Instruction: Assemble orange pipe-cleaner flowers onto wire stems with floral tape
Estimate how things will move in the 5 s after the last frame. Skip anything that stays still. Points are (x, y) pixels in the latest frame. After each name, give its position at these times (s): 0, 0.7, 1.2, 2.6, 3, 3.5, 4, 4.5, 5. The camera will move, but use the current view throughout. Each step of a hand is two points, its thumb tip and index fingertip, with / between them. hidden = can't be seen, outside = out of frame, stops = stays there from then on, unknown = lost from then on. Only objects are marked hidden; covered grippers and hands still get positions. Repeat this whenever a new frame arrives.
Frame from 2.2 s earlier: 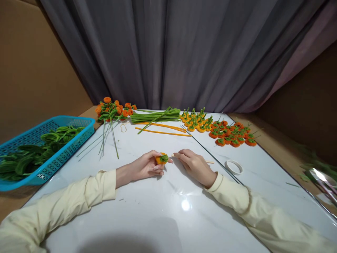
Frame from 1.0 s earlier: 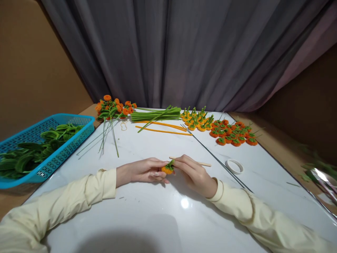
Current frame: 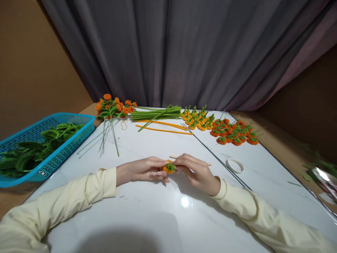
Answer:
left hand: (170, 162)/(173, 173) (170, 161)/(176, 173) (169, 163)/(166, 170) (172, 168)/(166, 175) (175, 173)/(169, 179) (168, 162)/(165, 158) (172, 170)/(173, 173) (165, 174)/(170, 172) (168, 162)/(169, 166)
right hand: (180, 166)/(172, 167) (183, 165)/(172, 163) (186, 166)/(171, 165) (188, 167)/(176, 171) (185, 168)/(178, 174) (186, 175)/(175, 170) (186, 181)/(175, 175) (186, 170)/(174, 173) (174, 166)/(177, 170)

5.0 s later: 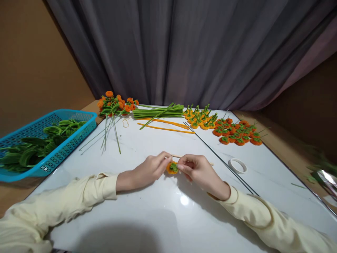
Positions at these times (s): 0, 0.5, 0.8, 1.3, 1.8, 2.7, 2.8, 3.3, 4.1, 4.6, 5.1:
yellow-orange pipe-cleaner flower: (173, 168) (173, 162) (172, 165) (172, 161) (172, 160) (170, 167) (170, 167) (170, 166) (169, 171) (169, 182) (169, 172)
left hand: (169, 161)/(171, 164) (175, 163)/(176, 157) (175, 168)/(175, 165) (172, 158)/(176, 152) (174, 165)/(173, 158) (174, 172)/(173, 165) (174, 170)/(171, 163) (175, 166)/(172, 162) (174, 169)/(174, 168) (169, 188)/(174, 190) (160, 172)/(173, 174)
right hand: (176, 164)/(179, 169) (176, 161)/(179, 165) (175, 166)/(180, 168) (177, 159)/(179, 161) (177, 154)/(180, 165) (174, 171)/(174, 170) (173, 170)/(174, 170) (178, 169)/(174, 172) (176, 175)/(176, 177) (175, 176)/(175, 178) (188, 165)/(183, 160)

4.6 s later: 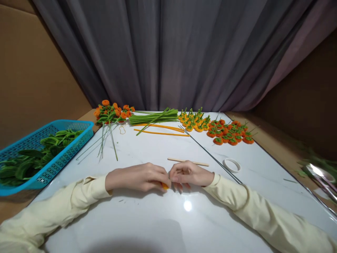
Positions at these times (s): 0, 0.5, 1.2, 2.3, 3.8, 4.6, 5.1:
yellow-orange pipe-cleaner flower: (165, 186) (165, 176) (160, 152) (166, 170) stops
left hand: (165, 191)/(170, 193) (156, 176)/(169, 177) (160, 150)/(159, 154) (167, 166)/(172, 165) (166, 170)/(174, 169) (162, 172)/(171, 163) (164, 174)/(172, 158)
right hand: (171, 179)/(171, 181) (184, 168)/(179, 163) (176, 159)/(174, 164) (170, 163)/(171, 166) (169, 167)/(169, 166) (167, 163)/(170, 174) (169, 171)/(172, 177)

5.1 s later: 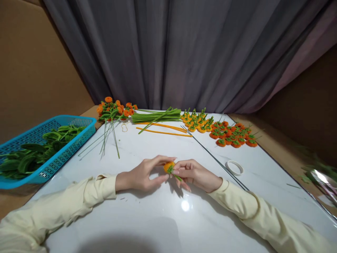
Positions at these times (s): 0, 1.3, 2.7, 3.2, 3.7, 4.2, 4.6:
yellow-orange pipe-cleaner flower: (170, 168) (168, 170) (166, 189) (170, 176) (168, 173) stops
left hand: (167, 174)/(176, 158) (172, 167)/(170, 170) (168, 204)/(172, 197) (170, 178)/(170, 177) (169, 176)/(172, 173) (171, 176)/(172, 175) (173, 173)/(174, 171)
right hand: (173, 171)/(175, 177) (178, 180)/(170, 175) (178, 195)/(183, 205) (179, 185)/(176, 180) (173, 176)/(177, 184) (174, 180)/(173, 180) (176, 182)/(176, 188)

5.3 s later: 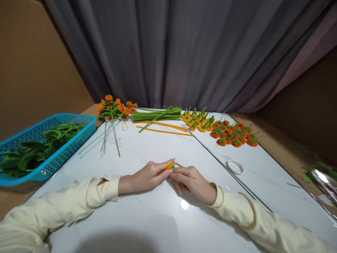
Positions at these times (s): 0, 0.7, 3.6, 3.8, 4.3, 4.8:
yellow-orange pipe-cleaner flower: (170, 167) (168, 160) (203, 133) stops
long dark green wire stem: (214, 157) (214, 157) (214, 157) (214, 157) (215, 161) (217, 165)
left hand: (170, 171)/(177, 159) (168, 154)/(175, 153) (115, 132)/(111, 132) (112, 129)/(109, 129) (105, 114)/(101, 113) (136, 141)/(135, 135)
right hand: (171, 173)/(178, 188) (179, 154)/(178, 170) unknown

